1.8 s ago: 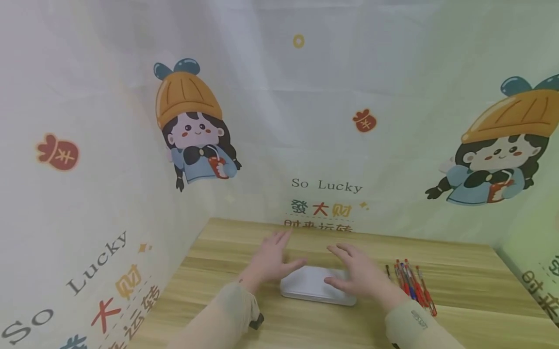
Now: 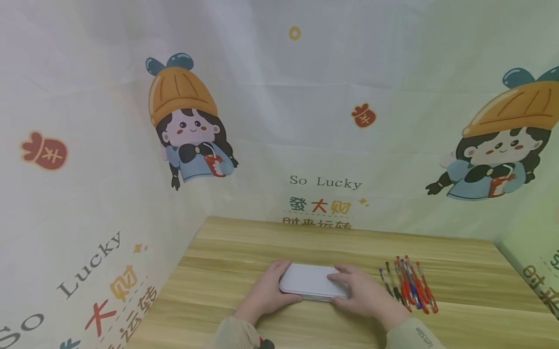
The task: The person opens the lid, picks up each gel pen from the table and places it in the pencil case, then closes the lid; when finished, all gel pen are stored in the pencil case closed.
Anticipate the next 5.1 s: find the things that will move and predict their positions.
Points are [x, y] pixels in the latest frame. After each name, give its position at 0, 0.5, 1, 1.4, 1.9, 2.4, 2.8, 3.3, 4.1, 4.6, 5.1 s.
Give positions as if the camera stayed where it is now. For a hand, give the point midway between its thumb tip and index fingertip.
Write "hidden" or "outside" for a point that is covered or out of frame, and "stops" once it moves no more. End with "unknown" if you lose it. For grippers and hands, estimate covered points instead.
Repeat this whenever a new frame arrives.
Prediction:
white hinged pencil case: [314, 282] [314, 283] [318, 283] [318, 283] [319, 275] [319, 270] stops
right hand: [320, 280] [320, 279] [326, 273] [336, 264] [335, 246] [332, 238] [330, 238] [336, 238] [393, 251] [410, 267] [409, 277]

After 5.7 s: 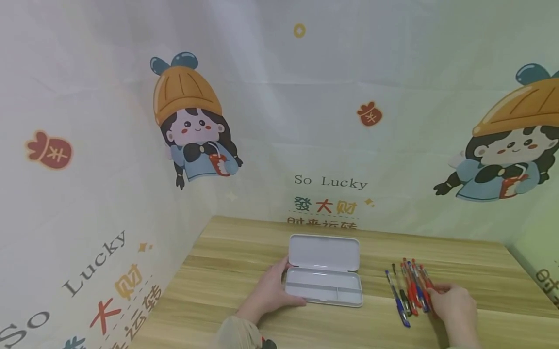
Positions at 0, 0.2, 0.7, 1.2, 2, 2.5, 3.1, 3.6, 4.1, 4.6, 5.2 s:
red gel pen: [430, 284] [430, 280] [399, 264] [359, 268] [327, 284] stops
right hand: [415, 280] [415, 276] [385, 260] [349, 263] [320, 277] [319, 274] [320, 275] [333, 265] [376, 259] [406, 264] [416, 276]

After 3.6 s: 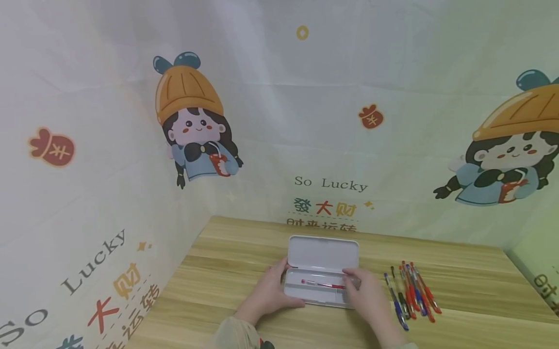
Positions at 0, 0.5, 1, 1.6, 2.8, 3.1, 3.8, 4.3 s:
red gel pen: [426, 289] [426, 289] [426, 289] [424, 285] [426, 287] [428, 276] [380, 260] [346, 265]
right hand: [333, 267] [375, 262] [405, 267] [415, 279] [414, 285] [416, 277] [371, 259] [343, 263]

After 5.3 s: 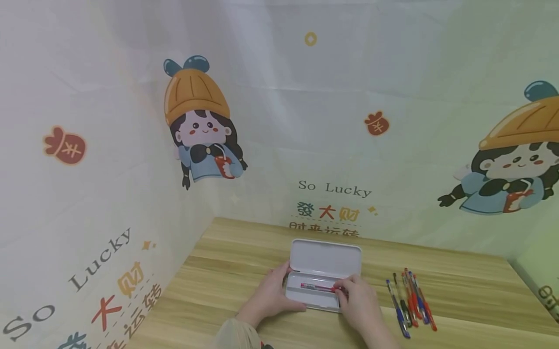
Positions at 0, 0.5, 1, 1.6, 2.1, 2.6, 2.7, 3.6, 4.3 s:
right hand: [325, 281] [325, 281] [329, 278] [367, 268] [396, 271] [408, 282] [408, 284] [405, 291] [408, 291]

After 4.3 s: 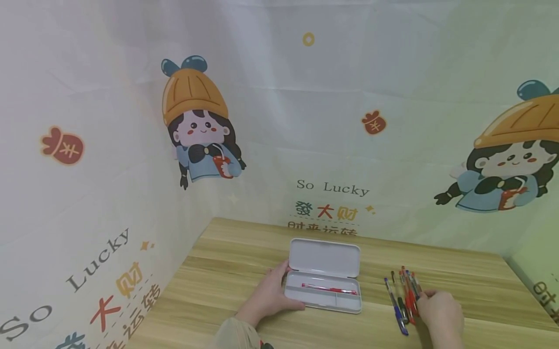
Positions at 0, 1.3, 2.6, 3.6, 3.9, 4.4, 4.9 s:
red gel pen: [419, 292] [347, 276] [323, 286] stops
right hand: [405, 288] [338, 272] [313, 280] [337, 270] [357, 268] [381, 272] [392, 277]

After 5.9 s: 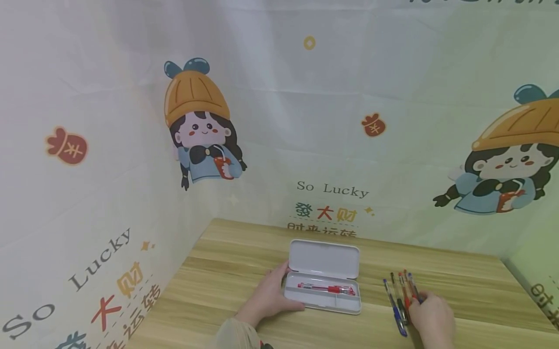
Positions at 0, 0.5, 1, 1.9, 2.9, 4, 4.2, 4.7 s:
blue gel pen: [417, 294] [417, 294] [417, 294] [409, 280] [336, 275] [326, 282] stops
right hand: [401, 289] [402, 287] [405, 289] [395, 275] [328, 269] [315, 274] [317, 272] [335, 268]

